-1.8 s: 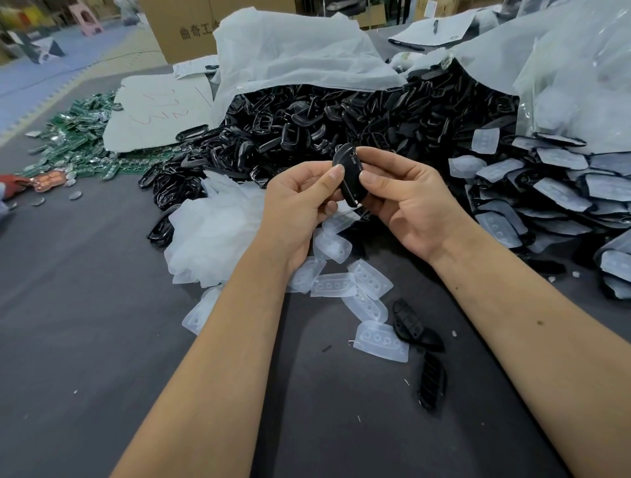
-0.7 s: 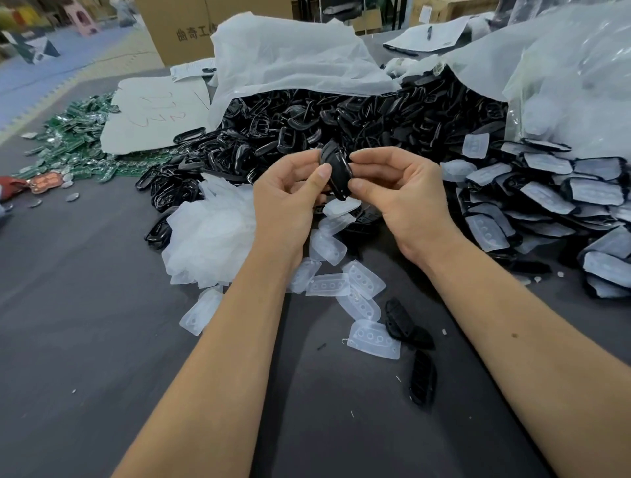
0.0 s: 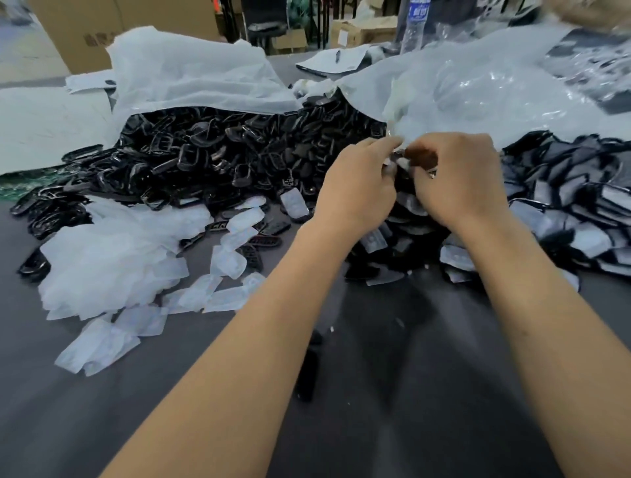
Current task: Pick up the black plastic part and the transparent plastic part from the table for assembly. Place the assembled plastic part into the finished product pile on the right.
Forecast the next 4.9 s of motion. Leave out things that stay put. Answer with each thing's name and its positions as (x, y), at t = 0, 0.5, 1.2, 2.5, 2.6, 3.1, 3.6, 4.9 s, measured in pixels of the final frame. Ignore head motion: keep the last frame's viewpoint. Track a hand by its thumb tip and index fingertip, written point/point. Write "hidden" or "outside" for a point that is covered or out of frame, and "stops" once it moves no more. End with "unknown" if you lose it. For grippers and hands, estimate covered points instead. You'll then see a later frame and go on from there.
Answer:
black button insert: (293, 323) (293, 323) (287, 273) (245, 200) (243, 194) (248, 197) (261, 187) (239, 209)
black key fob frame: (310, 338) (310, 338) (293, 280) (227, 206) (225, 202) (223, 204) (236, 202) (235, 210)
left hand: (384, 165)/(397, 136) (274, 216)/(284, 213) (258, 282)/(258, 263) (242, 193)/(212, 221) (236, 204)/(226, 209) (214, 208)/(214, 200) (212, 214)/(219, 202) (219, 212)/(229, 203)
right hand: (421, 163)/(400, 150) (285, 279)/(288, 268) (289, 262)/(280, 274) (254, 189)/(251, 194) (255, 190)/(251, 188) (254, 201)/(253, 188) (268, 196)/(259, 174) (248, 204)/(260, 202)

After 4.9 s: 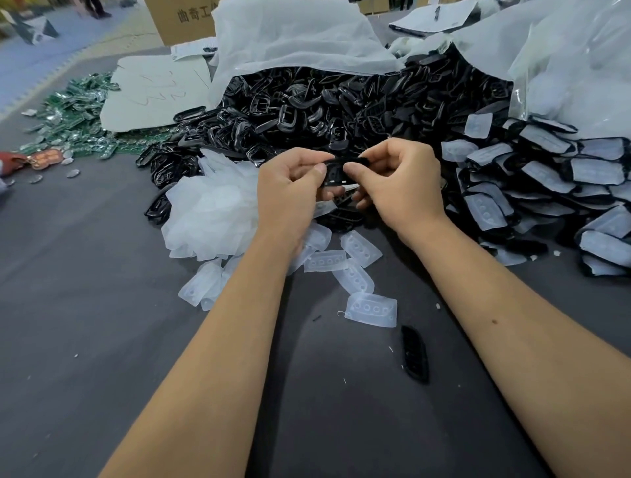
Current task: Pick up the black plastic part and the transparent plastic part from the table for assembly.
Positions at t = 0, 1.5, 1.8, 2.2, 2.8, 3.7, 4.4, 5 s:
black button insert: (340, 172) (322, 168) (316, 170) (319, 168) (325, 168) (336, 175) stops
black key fob frame: (337, 172) (320, 169) (313, 170) (315, 169) (319, 167) (333, 175) stops
translucent button pad: (371, 309) (376, 330) (335, 180) (346, 175) (341, 171) stops
left hand: (320, 173)/(331, 164) (313, 176)/(308, 169) (319, 179)/(311, 170) (319, 176)/(311, 168) (320, 175)/(318, 170) (318, 187)/(341, 161) (334, 173)/(339, 162) (331, 172)/(338, 163)
right hand: (348, 167)/(362, 166) (356, 324)/(362, 316) (339, 183)/(346, 178) (351, 178)/(346, 160) (353, 164)/(357, 165) (349, 164)/(361, 170) stops

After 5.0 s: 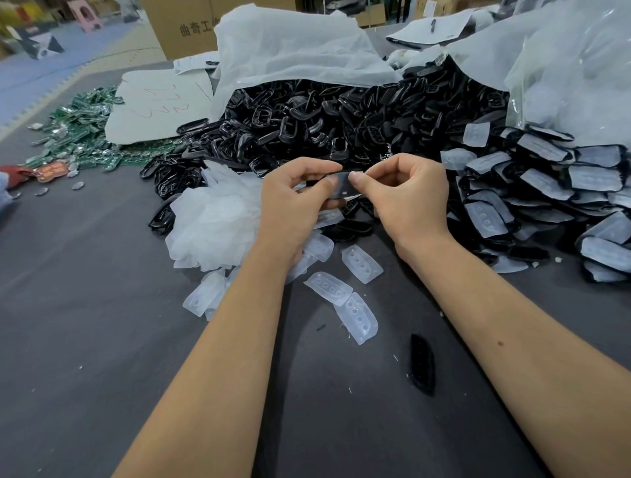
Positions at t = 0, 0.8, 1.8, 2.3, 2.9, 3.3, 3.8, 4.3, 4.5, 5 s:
black button insert: (338, 184) (345, 182) (343, 184) (338, 186) (329, 177) (330, 160) (339, 165) (341, 166) (338, 167) (350, 175)
black key fob frame: (335, 184) (343, 182) (341, 184) (336, 186) (328, 177) (330, 160) (339, 165) (341, 166) (338, 167) (350, 175)
translucent button pad: (340, 184) (346, 182) (344, 184) (338, 186) (330, 176) hidden hidden hidden hidden hidden
left hand: (333, 182)/(339, 173) (336, 176)/(340, 168) (337, 187)/(338, 172) (331, 190)/(335, 179) (318, 184)/(320, 171) (305, 150)/(327, 161) (328, 171)/(332, 158) (329, 171)/(339, 167) (329, 174)/(337, 170) (338, 176)/(337, 171)
right hand: (351, 172)/(366, 179) (358, 171)/(358, 178) (358, 175)/(351, 177) (345, 177)/(344, 183) (362, 179)/(350, 157) (348, 170)/(341, 167) (358, 180)/(346, 164) (358, 180)/(355, 160) (358, 182)/(353, 156) (363, 183)/(357, 153)

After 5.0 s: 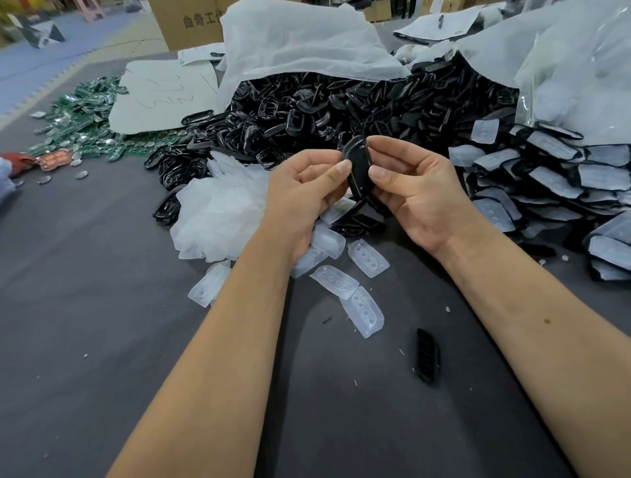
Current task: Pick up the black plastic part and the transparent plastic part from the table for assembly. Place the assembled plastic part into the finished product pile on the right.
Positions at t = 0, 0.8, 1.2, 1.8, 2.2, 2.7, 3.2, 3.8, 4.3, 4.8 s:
black button insert: (358, 169) (360, 169) (418, 151) hidden hidden hidden hidden hidden hidden hidden
black key fob frame: (358, 169) (360, 169) (418, 151) hidden hidden hidden hidden hidden hidden hidden
black button insert: (428, 357) (428, 357) (428, 357) (428, 357) (428, 357) (428, 357) (428, 357) (428, 357) (412, 325) (373, 176)
black key fob frame: hidden hidden hidden hidden hidden hidden (339, 149) (330, 165) (350, 172) (342, 172)
left hand: (346, 169)/(345, 164) (350, 178)/(348, 157) (402, 162)/(406, 153) (442, 166)/(472, 144) (341, 185)/(356, 180) (329, 188)/(343, 184) (330, 166)/(330, 141) (322, 165)/(335, 143) (332, 186)/(364, 146) (324, 151)/(323, 153)
right hand: (370, 177)/(366, 147) (373, 181)/(368, 147) (453, 155)/(418, 131) (604, 107)/(547, 87) (416, 147)/(388, 131) (368, 144)/(358, 137) (351, 142)/(360, 137) (390, 308)/(428, 292) (390, 311)/(391, 300) (386, 167)/(383, 173)

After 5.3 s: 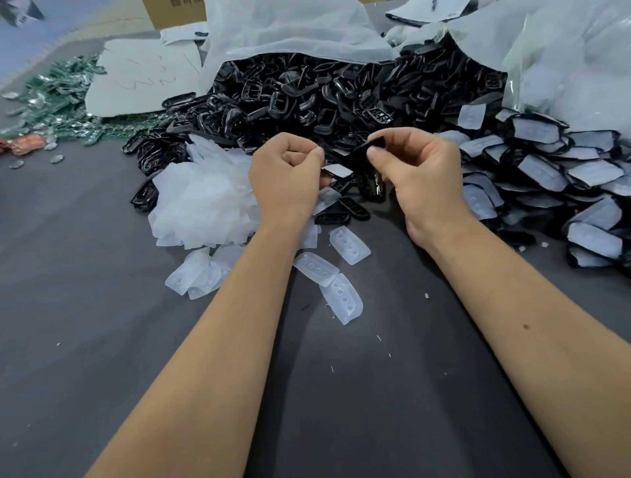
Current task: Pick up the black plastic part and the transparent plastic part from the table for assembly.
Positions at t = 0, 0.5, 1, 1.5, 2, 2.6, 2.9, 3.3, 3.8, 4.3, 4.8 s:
black button insert: (365, 151) (359, 164) (344, 165) (353, 162) (350, 159) (353, 166) (351, 164) (315, 148) (326, 153) (328, 160) (332, 159)
black key fob frame: (330, 161) (336, 162) (340, 165) (346, 162) (343, 159) (347, 166) (345, 164) (313, 148) (323, 153) (325, 160) (329, 159)
translucent button pad: (315, 268) (315, 268) (315, 268) (315, 268) (315, 268) (315, 268) (315, 268) (315, 268) (382, 177) (352, 151) (377, 145)
left hand: (313, 154)/(317, 156) (313, 163)/(325, 152) (327, 164)/(333, 162) (334, 162)/(339, 157) (340, 167)/(331, 158) (346, 176)/(335, 166) (346, 175)/(333, 164) (309, 158)/(295, 150) (316, 163)/(303, 158) (323, 170)/(310, 163) (324, 170)/(310, 164)
right hand: (369, 154)/(370, 143) (371, 154)/(365, 146) (359, 157)/(353, 156) (361, 154)/(382, 147) (363, 157)/(357, 158) (362, 167)/(360, 160) (362, 165)/(376, 152) (282, 293)/(326, 258) (371, 159)/(394, 174) (362, 160)/(364, 152) (385, 146)/(386, 143)

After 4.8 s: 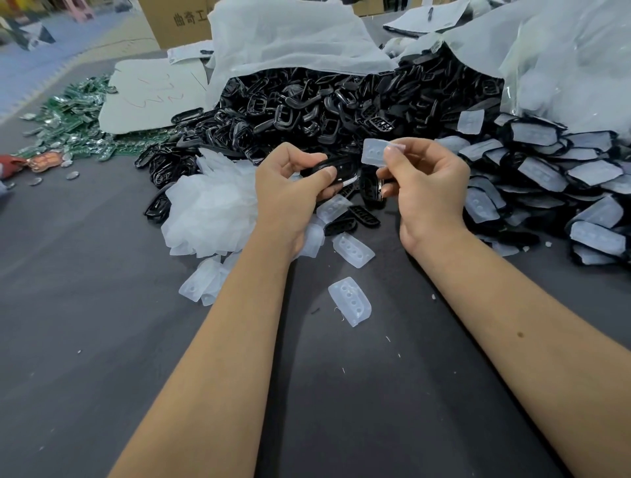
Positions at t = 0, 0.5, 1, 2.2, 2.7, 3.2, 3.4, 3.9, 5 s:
black button insert: (337, 168) (336, 169) (351, 171) (352, 172) (353, 172) (352, 170) (349, 169) stops
black key fob frame: (334, 168) (333, 169) (346, 171) (348, 172) (349, 172) (348, 171) (346, 170) stops
translucent button pad: (380, 153) (353, 172) (354, 171) (354, 172) (354, 172) (353, 170) (350, 169) stops
left hand: (329, 178)/(316, 173) (355, 174)/(334, 170) (332, 179)/(337, 170) (346, 172)/(336, 167) (344, 173)/(338, 168) (340, 172)/(333, 168) (339, 169)/(331, 167) stops
right hand: (388, 153)/(389, 151) (352, 164)/(364, 170) (361, 164)/(377, 174) (358, 162)/(374, 172) (366, 164)/(369, 163) (385, 143)/(369, 164) (366, 161)/(368, 166) (377, 152)/(367, 169) (365, 157)/(366, 164)

